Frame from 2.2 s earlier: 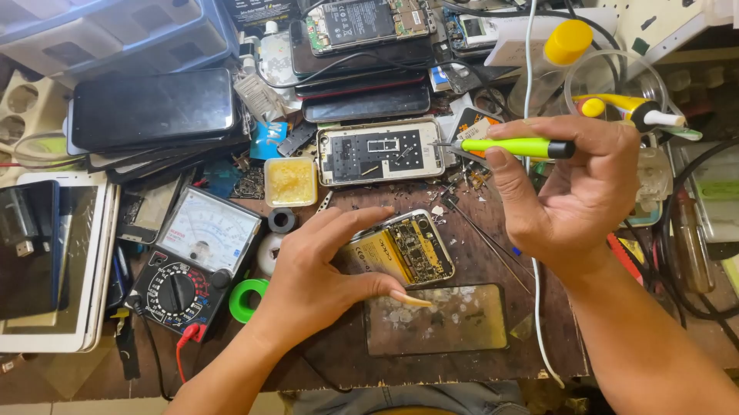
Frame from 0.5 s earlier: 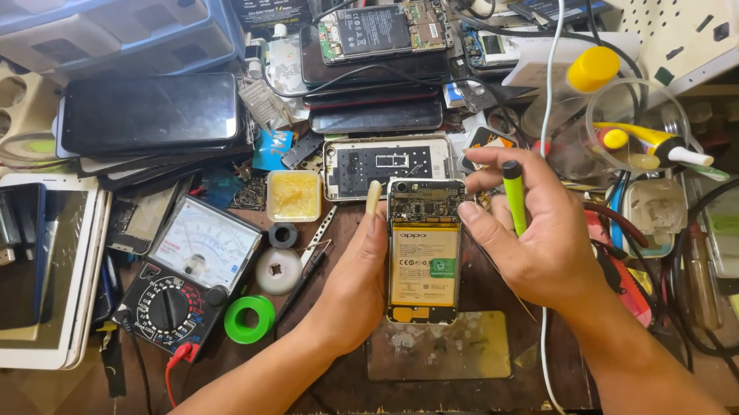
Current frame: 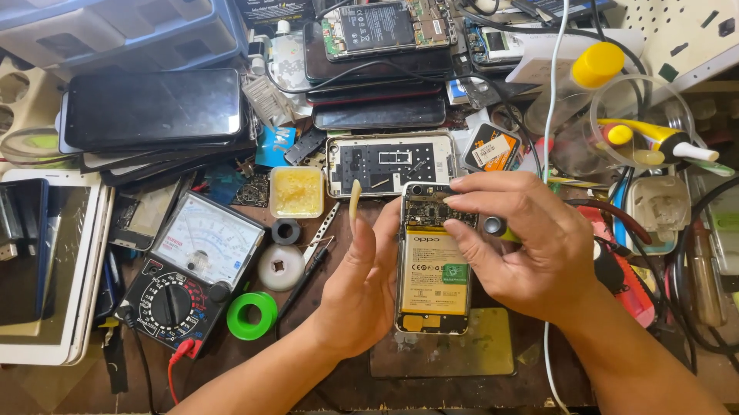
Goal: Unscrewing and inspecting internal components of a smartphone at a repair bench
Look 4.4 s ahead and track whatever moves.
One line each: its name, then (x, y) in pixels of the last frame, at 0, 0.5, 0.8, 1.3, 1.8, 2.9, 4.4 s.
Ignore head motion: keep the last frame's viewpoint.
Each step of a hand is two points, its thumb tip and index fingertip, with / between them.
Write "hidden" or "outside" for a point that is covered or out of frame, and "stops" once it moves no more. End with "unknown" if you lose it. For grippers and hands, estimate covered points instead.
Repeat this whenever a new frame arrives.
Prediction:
opened Oppo phone with exposed battery: (434, 258) (437, 256) (437, 257) (429, 248) (426, 246) (417, 244) (416, 239)
green screwdriver with black cap: (502, 231) (478, 274) (469, 277) (501, 254) (484, 262) (450, 279) (464, 266)
left hand: (361, 220)/(432, 192) (340, 228)/(439, 190) (341, 232)/(439, 190) (333, 225)/(423, 182) (330, 226)/(417, 181) (340, 244)/(417, 185) (325, 225)/(409, 174)
right hand: (450, 221)/(456, 203) (436, 248)/(442, 247) (443, 249)/(437, 250) (461, 230)/(466, 228) (458, 232)/(449, 234) (452, 242)/(430, 234) (457, 231)/(443, 222)

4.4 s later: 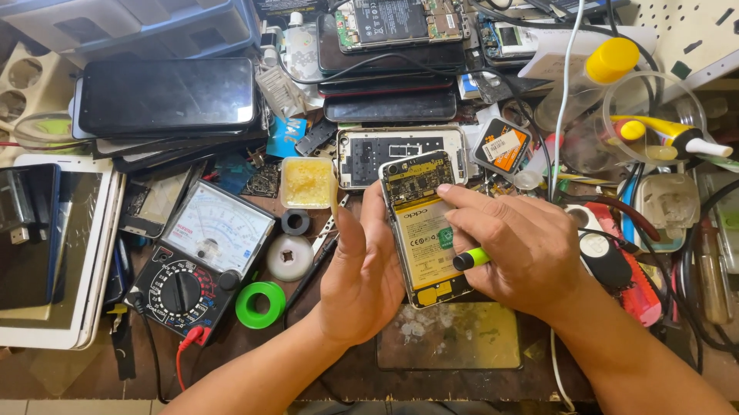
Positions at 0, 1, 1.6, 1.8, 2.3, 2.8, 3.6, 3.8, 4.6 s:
opened Oppo phone with exposed battery: (427, 229) (427, 233) (425, 235) (428, 239) (436, 235) (428, 230) (429, 269) (426, 285) (419, 285)
green screwdriver with black cap: (475, 258) (471, 261) (546, 219) (543, 211) (529, 188) (519, 189) (555, 165) (521, 169) (510, 173)
left hand: (338, 213)/(420, 166) (343, 214)/(414, 166) (333, 190)/(431, 175) (341, 187)/(437, 170) (453, 265)/(424, 189) (435, 271)/(430, 183) (439, 316)/(454, 226) (438, 331)/(454, 250) (435, 324)/(445, 258)
right hand: (467, 224)/(454, 213) (451, 224)/(450, 211) (498, 183)/(515, 167) (491, 183)/(511, 157) (465, 200)/(460, 158) (462, 209)/(458, 157) (493, 166)/(496, 138) (505, 166)/(483, 146) (491, 163)/(487, 142)

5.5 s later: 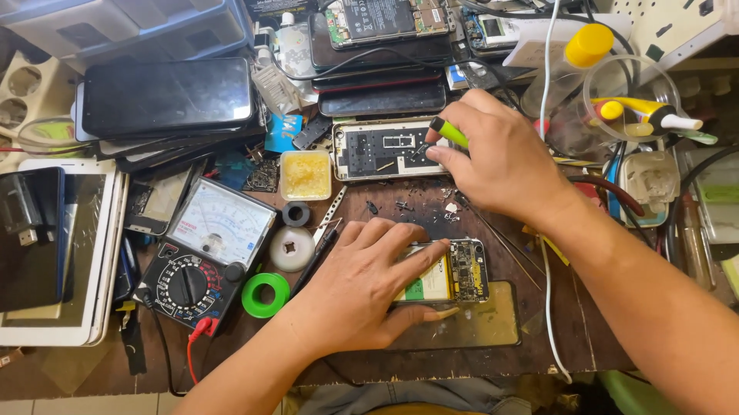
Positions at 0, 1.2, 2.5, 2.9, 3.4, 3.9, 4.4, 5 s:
green screwdriver with black cap: (454, 135) (516, 264) (521, 280) (533, 272) (563, 256) (534, 267) (550, 242) (492, 225)
left hand: (439, 313)/(444, 246) (443, 305)/(440, 242) (449, 255)/(433, 258) (447, 260)/(440, 265) (443, 253)/(436, 255) (448, 258)/(445, 261) (454, 260)/(446, 254) (454, 300)/(428, 271)
right hand: (434, 153)/(440, 141) (516, 262)/(473, 241) (479, 273)/(488, 260) (474, 266)/(505, 251) (492, 246)/(513, 231) (474, 270)/(490, 248) (486, 250)/(515, 229) (459, 248)/(464, 217)

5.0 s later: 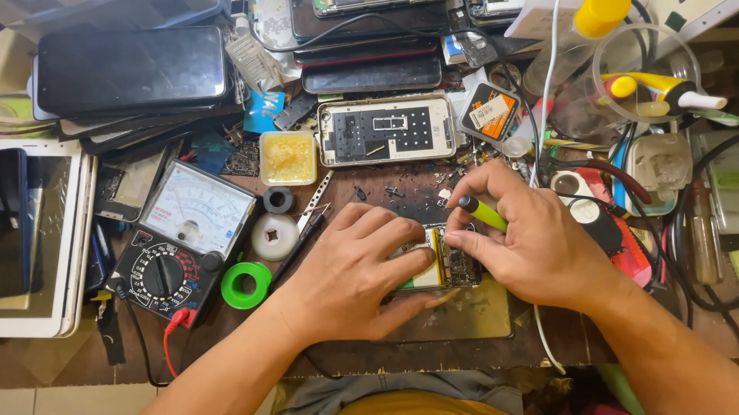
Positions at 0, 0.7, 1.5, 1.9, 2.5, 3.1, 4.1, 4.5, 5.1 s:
green screwdriver with black cap: (487, 214) (484, 211) (486, 212) (492, 210) (502, 204) (525, 189) (498, 217) (489, 241) (501, 225)
left hand: (443, 294)/(417, 263) (442, 292)/(419, 262) (441, 291)/(425, 259) (441, 292)/(424, 259) (441, 297)/(439, 255) (443, 308)/(460, 244) (442, 283)/(446, 250) (439, 303)/(421, 269) (440, 301)/(421, 269)
right hand: (451, 237)/(458, 205) (448, 232)/(454, 202) (449, 233)/(458, 204) (452, 231)/(464, 202) (455, 223)/(472, 193) (478, 194)/(494, 171) (460, 235)/(459, 209) (474, 256)/(472, 231) (473, 237)/(483, 213)

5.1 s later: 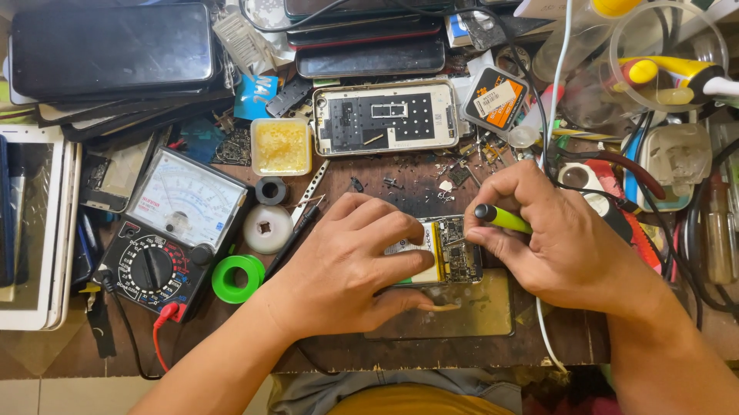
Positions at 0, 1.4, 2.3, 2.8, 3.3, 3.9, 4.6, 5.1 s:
opened Oppo phone with exposed battery: (415, 252) (417, 252) (415, 250) (415, 223) (390, 209) (444, 199) (445, 207) (447, 209)
green screwdriver with black cap: (505, 220) (505, 208) (547, 181) (577, 182) (556, 174) (490, 151) (496, 160) (492, 164)
left hand: (439, 300)/(419, 267) (440, 294)/(438, 236) (440, 287)/(428, 228) (434, 259)/(402, 165) (404, 190)/(393, 171) (444, 199)/(442, 157) (438, 204)/(445, 170) (439, 204)/(449, 164)
right hand: (475, 233)/(486, 208) (479, 221)/(492, 191) (497, 196)/(522, 168) (511, 189)/(559, 156) (485, 179)/(531, 144) (444, 162)/(470, 134) (454, 169)/(477, 146) (455, 178)/(482, 149)

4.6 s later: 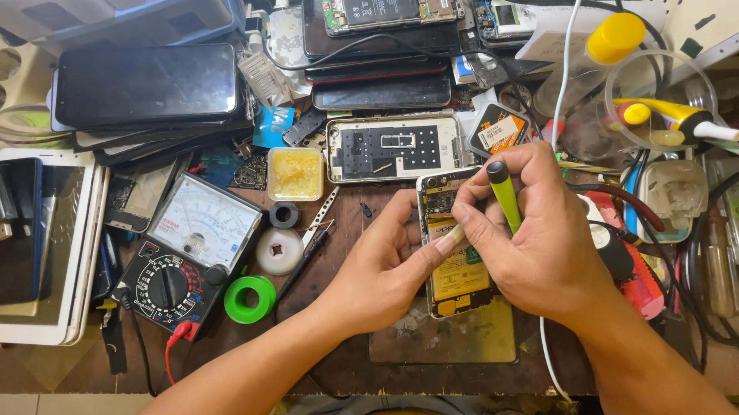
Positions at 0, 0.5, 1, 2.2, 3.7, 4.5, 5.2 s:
opened Oppo phone with exposed battery: (456, 242) (458, 244) (461, 245) (450, 250) (448, 246) (377, 228) (431, 277)
green screwdriver with black cap: (506, 198) (502, 201) (503, 203) (580, 213) (514, 214) (510, 201) (513, 179)
left hand: (449, 239)/(456, 205) (451, 240)/(460, 200) (454, 243)/(461, 205) (378, 195)/(442, 191) (417, 204)/(433, 227) (351, 166)/(361, 206) (462, 335)/(444, 241)
right hand: (465, 205)/(488, 184) (466, 213)/(492, 187) (466, 216)/(492, 187) (506, 196)/(568, 180) (463, 217)/(491, 189) (481, 220)/(489, 193) (477, 188)/(498, 158)

